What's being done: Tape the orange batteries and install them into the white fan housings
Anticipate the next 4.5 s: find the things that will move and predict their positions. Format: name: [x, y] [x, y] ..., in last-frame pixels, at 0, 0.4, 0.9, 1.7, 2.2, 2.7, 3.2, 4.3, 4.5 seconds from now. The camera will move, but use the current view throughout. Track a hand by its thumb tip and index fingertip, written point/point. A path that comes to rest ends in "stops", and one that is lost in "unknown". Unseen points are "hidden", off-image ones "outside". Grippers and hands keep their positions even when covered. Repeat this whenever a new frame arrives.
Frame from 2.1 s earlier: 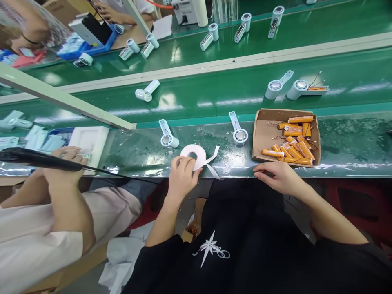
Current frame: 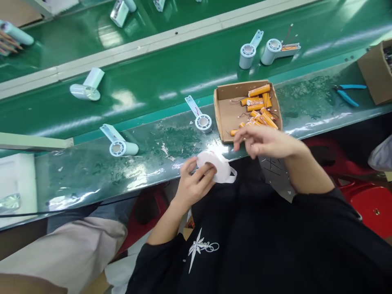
white tape roll: [213, 167] [171, 151] [201, 152] [211, 151] [188, 157] [176, 147] stops
orange battery: hidden hidden [232, 113] [225, 143] [313, 82] [299, 92] [351, 33] [278, 49] [275, 54]
white fan housing: [249, 52] [249, 52] [249, 52] [249, 52] [249, 52] [249, 52] outside [269, 56] [269, 56]
left hand: [213, 175]/[217, 171] [187, 159]/[182, 157] [200, 162]/[207, 156] [204, 158]/[215, 153] [192, 173]/[200, 161] [212, 126]/[199, 125] [284, 56]/[277, 43] [258, 63]/[257, 65] [256, 72]/[258, 72]
right hand: [244, 150]/[229, 141] [227, 185]/[228, 181] [233, 117]/[232, 104] [229, 155]/[224, 133] [311, 96]/[337, 67] [280, 124]/[280, 92] [356, 30]/[348, 22] [273, 56]/[269, 50] [272, 60]/[267, 54]

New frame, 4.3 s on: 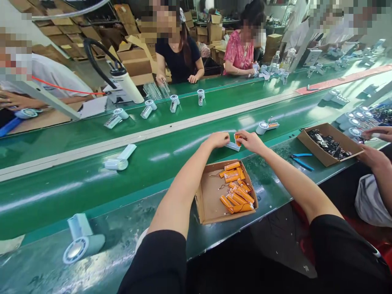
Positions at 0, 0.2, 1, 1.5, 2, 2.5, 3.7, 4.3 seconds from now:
white tape roll: [142, 240] [142, 240] [142, 240] [153, 251] [138, 257] [153, 240] [183, 229] [190, 245]
orange battery: [238, 139] [236, 141] [242, 139] [245, 138] [243, 158] stops
white fan housing: [232, 145] [232, 144] [234, 141] [236, 136] [233, 155] stops
orange battery: hidden hidden hidden hidden hidden hidden [217, 211] [273, 180]
left hand: [228, 142]/[228, 142] [228, 148]/[230, 147] [237, 136]/[233, 133] [168, 222]/[174, 213] [151, 256]/[149, 247] [164, 244]/[165, 237] [181, 243]/[192, 230] [180, 266]/[192, 251]
right hand: [237, 139]/[234, 135] [237, 141]/[233, 137] [233, 146]/[233, 142] [246, 143]/[242, 142] [216, 207]/[210, 196] unknown

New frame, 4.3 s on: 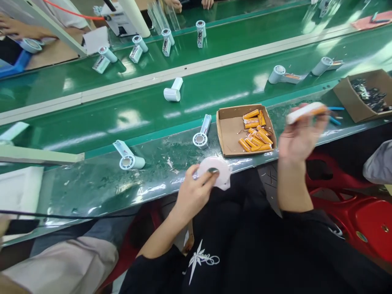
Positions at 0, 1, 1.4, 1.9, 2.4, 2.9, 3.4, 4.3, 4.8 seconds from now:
white tape roll: [214, 171] [195, 177] [195, 177] [195, 177] [196, 176] [193, 178] [180, 177] [195, 160] [193, 160]
orange battery: [307, 113] [210, 95] [204, 104] [212, 107] [217, 106] [218, 104] [225, 103] [229, 101] [235, 148]
white fan housing: [202, 136] [203, 107] [203, 108] [202, 103] [205, 102] [208, 101] [214, 100] [219, 99] [215, 150]
left hand: [206, 183]/[216, 174] [197, 104]/[199, 105] [201, 99]/[202, 99] [196, 110]/[201, 104] [197, 186]/[197, 181] [193, 190]/[197, 182] [183, 189]/[182, 183] [196, 170]/[197, 162] [226, 164]/[216, 148]
right hand: [293, 124]/[308, 113] [207, 99]/[206, 92] [207, 109]/[203, 103] [218, 113]/[215, 107] [220, 115]/[213, 108] [209, 106]/[217, 110] [220, 97]/[229, 104] [234, 108]/[230, 104] [240, 146]/[232, 145]

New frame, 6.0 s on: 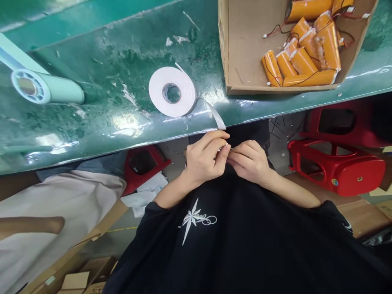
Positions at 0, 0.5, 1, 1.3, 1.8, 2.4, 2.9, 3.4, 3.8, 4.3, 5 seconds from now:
white tape roll: [172, 92] [172, 92] [172, 92] [172, 92] [172, 92] [172, 92] [171, 86] [155, 66] [179, 96] [205, 98] [213, 104]
orange battery: [233, 150] [231, 154] [226, 154] [247, 151] [223, 161] hidden hidden hidden hidden hidden hidden
white fan housing: [228, 155] [232, 159] [228, 160] [228, 156] [223, 168] [229, 147] hidden hidden hidden hidden hidden
orange battery: hidden hidden hidden hidden hidden hidden hidden hidden hidden outside [302, 44]
left hand: [227, 144]/[228, 147] [230, 152]/[231, 155] [226, 151]/[227, 153] [223, 149]/[224, 152] [227, 153]/[226, 157] [227, 161]/[231, 148] [186, 110]/[183, 97] [184, 99]/[176, 89] [192, 115]/[188, 108] [202, 116]/[211, 110] [205, 119]/[221, 113]
right hand: [229, 155]/[225, 157] [250, 154]/[251, 154] [233, 157]/[230, 157] [265, 145]/[249, 143] [225, 172]/[221, 166] [249, 165]/[246, 163] unknown

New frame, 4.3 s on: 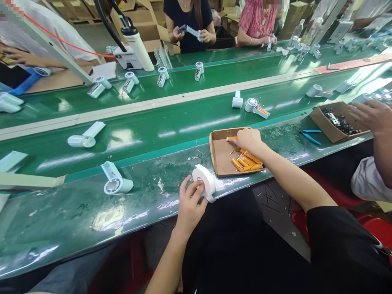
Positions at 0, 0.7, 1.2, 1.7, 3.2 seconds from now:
white tape roll: [204, 180] [208, 183] [219, 187] [221, 181] [186, 178]
orange battery: [233, 140] [235, 161] [238, 182] [246, 165] [284, 138]
white fan housing: [237, 100] [237, 100] [237, 100] [237, 100] [252, 105]
left hand: [202, 191]/[207, 186] [203, 193]/[212, 187] [213, 197]/[225, 191] [220, 191]/[228, 180] [239, 115]/[245, 106]
right hand: [230, 139]/[240, 139] [237, 158]/[235, 151] [236, 178]/[226, 176] [236, 166]/[245, 149] [279, 140]/[282, 135]

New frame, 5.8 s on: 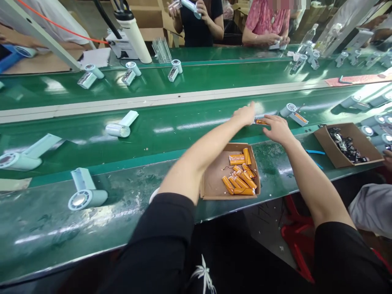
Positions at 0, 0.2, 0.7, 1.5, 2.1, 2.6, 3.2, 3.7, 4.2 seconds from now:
white tape roll: [154, 196] [154, 196] [164, 204] [187, 228] [191, 243] [190, 234] [170, 231] [142, 217] [142, 217]
orange battery: [261, 122] [269, 130] stops
orange battery: hidden hidden hidden [222, 180] [216, 203] [214, 218] [277, 181] [266, 187] [270, 173]
white fan housing: [121, 127] [121, 127] [121, 127] [121, 127] [121, 127] [121, 127] [121, 127] [121, 127] [196, 135]
left hand: [256, 119]/[256, 105] [214, 150]/[220, 143] [166, 219]/[167, 212] [188, 235]/[193, 230] [190, 250]/[200, 244] [186, 238]/[198, 238] [180, 245]/[182, 235] [150, 117]/[145, 115] [193, 137]/[199, 131]
right hand: [264, 130]/[259, 123] [274, 147]/[270, 143] unknown

